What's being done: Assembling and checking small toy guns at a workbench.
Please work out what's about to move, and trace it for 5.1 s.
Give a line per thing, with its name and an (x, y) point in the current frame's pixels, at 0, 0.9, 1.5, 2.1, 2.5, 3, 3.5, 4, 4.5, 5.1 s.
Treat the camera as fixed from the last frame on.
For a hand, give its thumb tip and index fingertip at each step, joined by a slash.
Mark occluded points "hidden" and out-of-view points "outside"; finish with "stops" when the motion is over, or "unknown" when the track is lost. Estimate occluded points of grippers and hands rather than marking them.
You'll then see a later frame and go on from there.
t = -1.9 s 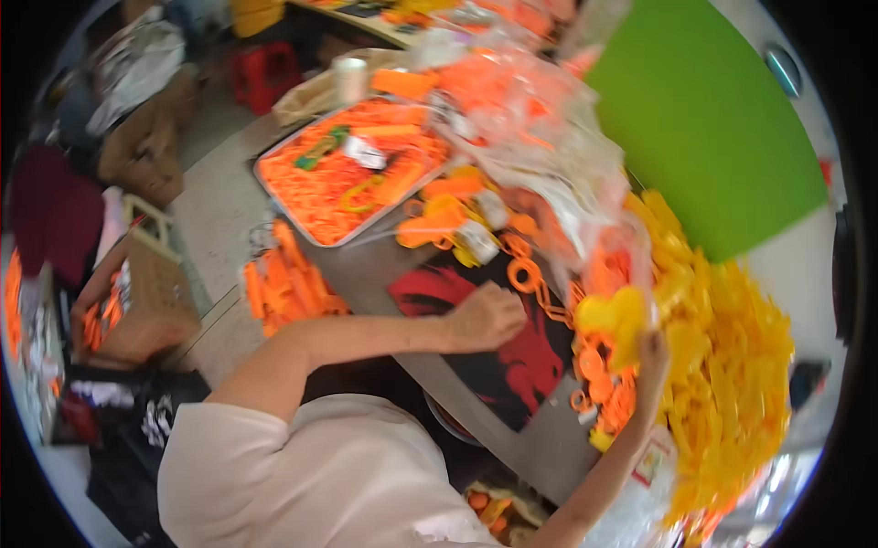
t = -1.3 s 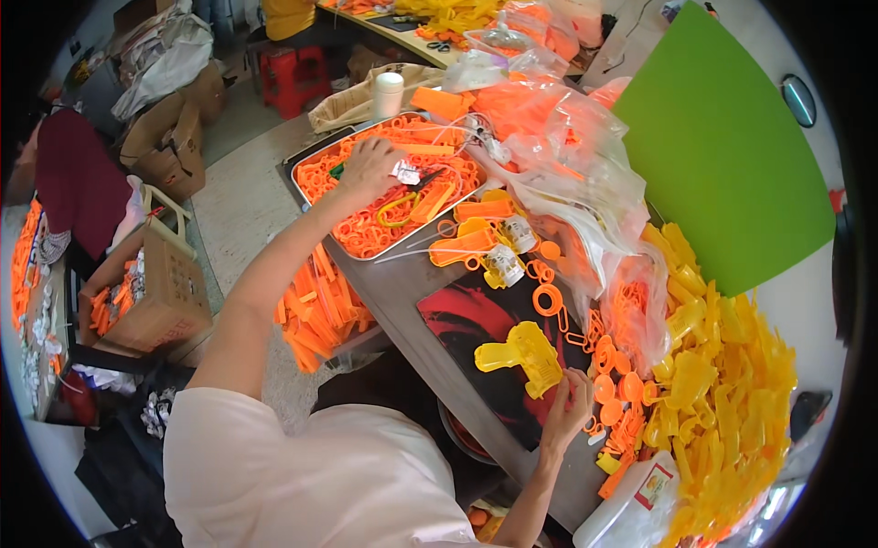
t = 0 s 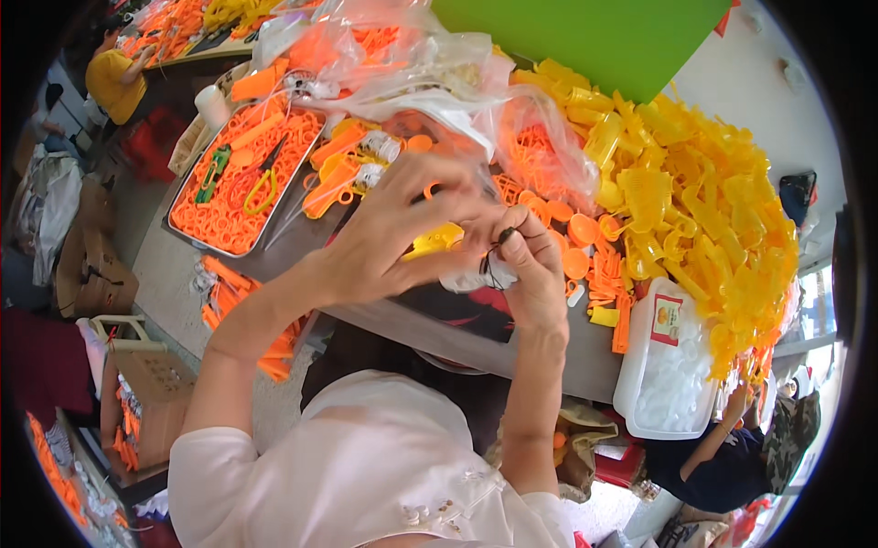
yellow toy gun shell half: (436, 241) (444, 249) (449, 248) (454, 257) (448, 244) (450, 244) (428, 246) (452, 245) stops
white motor unit wired to orange battery case: (480, 271) (558, 319) (488, 304) (493, 303) (494, 294) (495, 274) (510, 281) (509, 275) (478, 288) (474, 298)
left hand: (473, 273)/(488, 215) (425, 239)/(421, 210) (433, 243)/(442, 224) (442, 245)/(451, 226) (448, 267)/(446, 258) (459, 264)/(454, 259) (481, 296)/(498, 268) (464, 303)/(490, 291) (449, 300)/(447, 256) (436, 284)/(447, 248)
right hand: (505, 235)/(492, 231) (547, 282)/(546, 282) (466, 267)/(470, 272) (469, 270)/(476, 271) (459, 265)/(473, 262) (540, 289)/(547, 261) (539, 307)/(549, 280) (528, 288)/(541, 280) (465, 331)/(478, 307) (481, 280)/(490, 276)

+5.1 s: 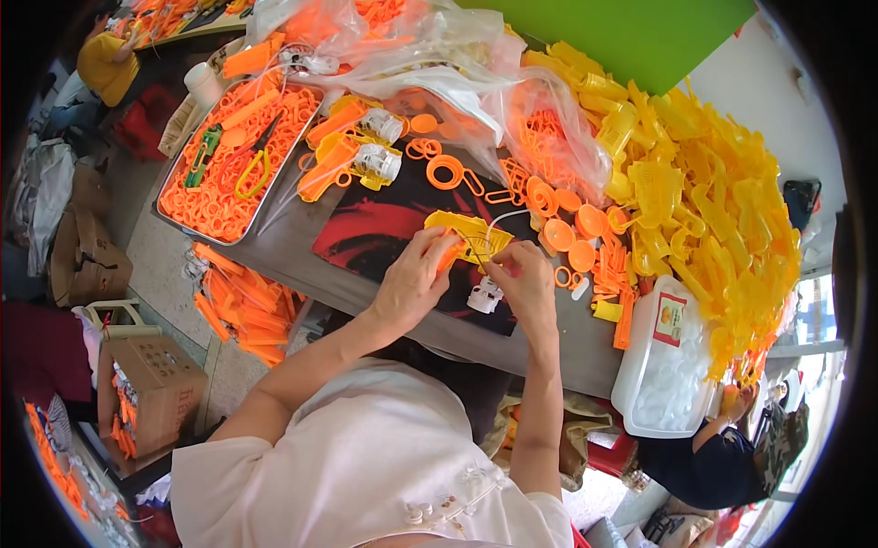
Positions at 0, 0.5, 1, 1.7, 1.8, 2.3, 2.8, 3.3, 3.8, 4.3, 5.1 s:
yellow toy gun shell half: (466, 232) (465, 232) (465, 232) (459, 228) (456, 228) (458, 229) (460, 235) (458, 234) (458, 233) (471, 247) (437, 229)
white motor unit wired to orange battery case: (480, 288) (485, 277) (498, 264) (460, 246) (459, 246) (453, 247) (445, 244) (455, 238) (454, 237) (493, 271) (503, 264)
left hand: (441, 271)/(454, 235) (442, 269)/(456, 238) (442, 267)/(455, 236) (446, 266)/(456, 229) (444, 268)/(454, 230) (440, 262)/(451, 225) (441, 261)/(443, 232) (440, 261)/(445, 248) (438, 263)/(445, 248) (463, 262)/(461, 250) (488, 269)/(514, 244)
right hand: (488, 268)/(497, 265) (536, 274)/(545, 252) (585, 239)/(591, 215) (484, 245)/(480, 227) (478, 247)/(473, 229) (485, 253)/(482, 229) (477, 254)/(474, 238) (476, 252)/(476, 242) (472, 251)/(474, 241) (489, 292)/(501, 262) (534, 226)/(511, 263)

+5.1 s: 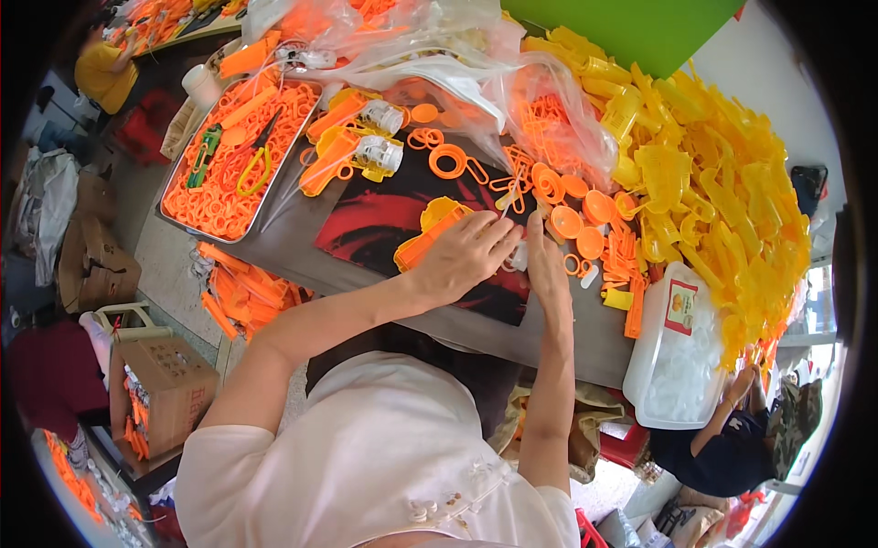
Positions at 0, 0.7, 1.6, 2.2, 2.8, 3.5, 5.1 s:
yellow toy gun shell half: (439, 219) (475, 250) (479, 246) (474, 240) (475, 238) (479, 251) (470, 238)
white motor unit wired to orange battery case: (508, 252) (483, 230) (494, 228) (489, 220) (496, 225) (489, 244) (486, 236)
small orange ring trigger: (583, 269) (583, 269) (583, 269) (583, 269) (583, 269) (583, 269) (486, 288)
left hand: (493, 258)/(518, 231) (469, 239)/(491, 211) (479, 241)/(495, 211) (470, 230)/(494, 203) (478, 233)/(501, 211) (477, 255)/(490, 232) (460, 237)/(453, 222)
right hand: (538, 212)/(517, 251) (514, 265)/(510, 256) (474, 259)/(481, 251) (473, 259)/(516, 206) (475, 253)/(520, 204) (576, 276)/(584, 271) (488, 303)/(493, 291)

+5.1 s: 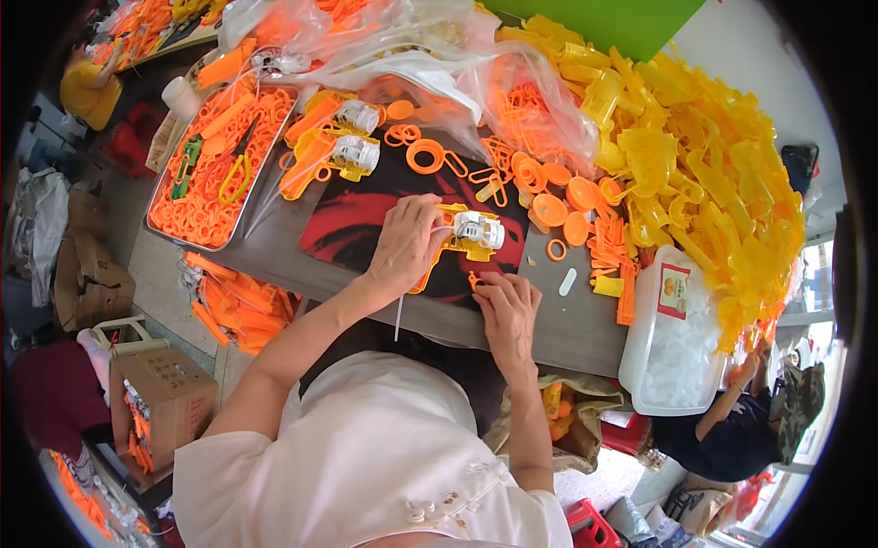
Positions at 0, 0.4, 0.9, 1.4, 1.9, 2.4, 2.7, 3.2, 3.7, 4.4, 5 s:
yellow toy gun shell half: (457, 233) (454, 226) (455, 227) (453, 225) (455, 228) (438, 212) (440, 211) (455, 227) (428, 210) (463, 239) (450, 230)
white motor unit wired to orange battery case: (473, 230) (477, 231) (477, 231) (475, 230) (478, 231) (464, 224) (465, 215) (474, 207) (469, 214) (477, 223) (462, 209)
small orange ring trigger: (475, 282) (449, 252) (450, 251) hidden hidden hidden hidden hidden hidden hidden (424, 240)
left hand: (447, 232)/(439, 217) (453, 233)/(443, 219) (456, 236)/(443, 222) (457, 239)/(442, 222) (451, 238)/(442, 221) (444, 243)/(441, 232) (442, 239)/(441, 227) (443, 236)/(449, 217) (442, 241)/(450, 227) (454, 227)/(485, 196) (447, 222)/(468, 195)
right hand: (478, 298)/(483, 285) (451, 268)/(458, 252) (459, 279)/(454, 261) (464, 280)/(456, 257) (456, 273)/(458, 253) (471, 241)/(480, 214) (474, 233)/(483, 211) (480, 225)/(493, 203) (477, 233)/(482, 211) (468, 245)/(509, 201) (459, 248)/(496, 189)

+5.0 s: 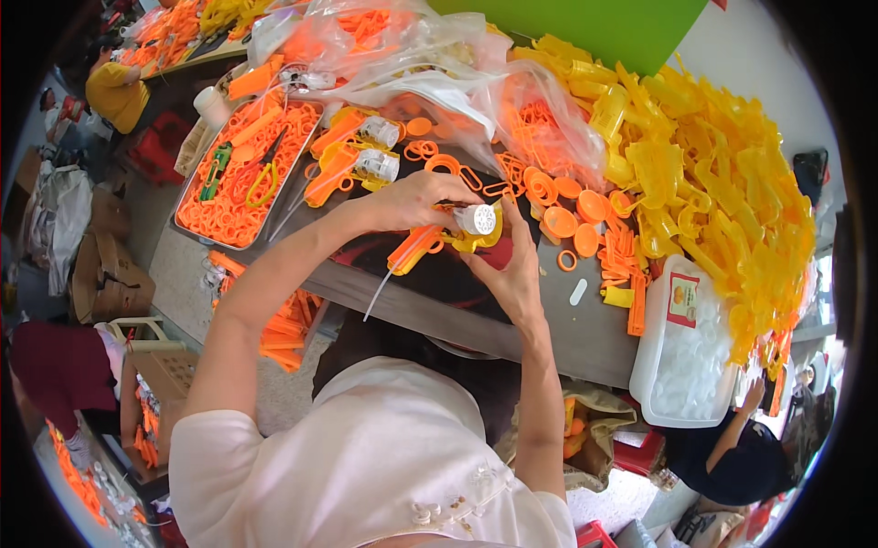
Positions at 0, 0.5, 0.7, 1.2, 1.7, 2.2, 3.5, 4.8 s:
white motor unit wired to orange battery case: (472, 219) (476, 216) (480, 218) (474, 243) (477, 240) (477, 242) (484, 246) (472, 239)
small orange ring trigger: (435, 245) (441, 253) (443, 257) (449, 264) hidden hidden hidden hidden
left hand: (458, 231)/(478, 205) (457, 228)/(478, 205) (461, 228)/(480, 210) (450, 222)/(455, 211) (460, 270)/(466, 255) (460, 258)/(473, 238) (468, 258)/(476, 240) (452, 267)/(462, 223)
right hand: (469, 257)/(505, 200) (461, 251)/(504, 198) (460, 250)/(504, 199) (480, 275)/(498, 231) (480, 266)/(489, 239) (486, 256)/(489, 240) (518, 188)/(521, 179) (505, 288)/(517, 271)

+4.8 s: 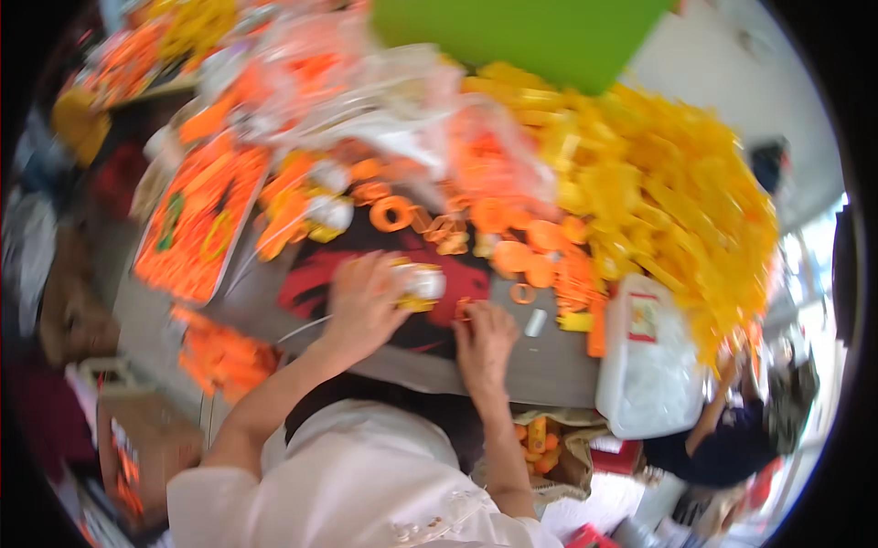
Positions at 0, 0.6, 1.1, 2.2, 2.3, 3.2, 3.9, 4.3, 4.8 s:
yellow toy gun shell half: (403, 285) (267, 243) stops
white motor unit wired to orange battery case: (418, 282) (289, 240) stops
small orange ring trigger: (462, 310) (518, 291) (504, 299) (504, 299) (504, 299) (504, 299) (504, 299) hidden hidden
yellow toy gun shell half: hidden hidden hidden (401, 317) (387, 330) (341, 280) (337, 286) (358, 293) (358, 293)
white motor unit wired to orange battery case: (244, 128) (244, 128) (244, 128) (244, 128) (244, 128) (260, 118) (280, 66) (474, 228) (491, 295)
left hand: (402, 311)/(407, 268) (339, 277)/(347, 254) (404, 285)/(409, 274) (427, 288)/(417, 251) (391, 272)/(404, 256) (275, 132)/(265, 124) (221, 73)/(264, 80) (411, 194)/(466, 217) (466, 290)/(492, 265)
right hand: (457, 326)/(468, 308) (512, 295)/(522, 284) (584, 270)/(591, 261) (466, 278)/(443, 266) (446, 298)/(435, 279) (412, 272)/(409, 263) (401, 268)/(400, 256) (493, 272)/(488, 256) (509, 275)/(483, 276)

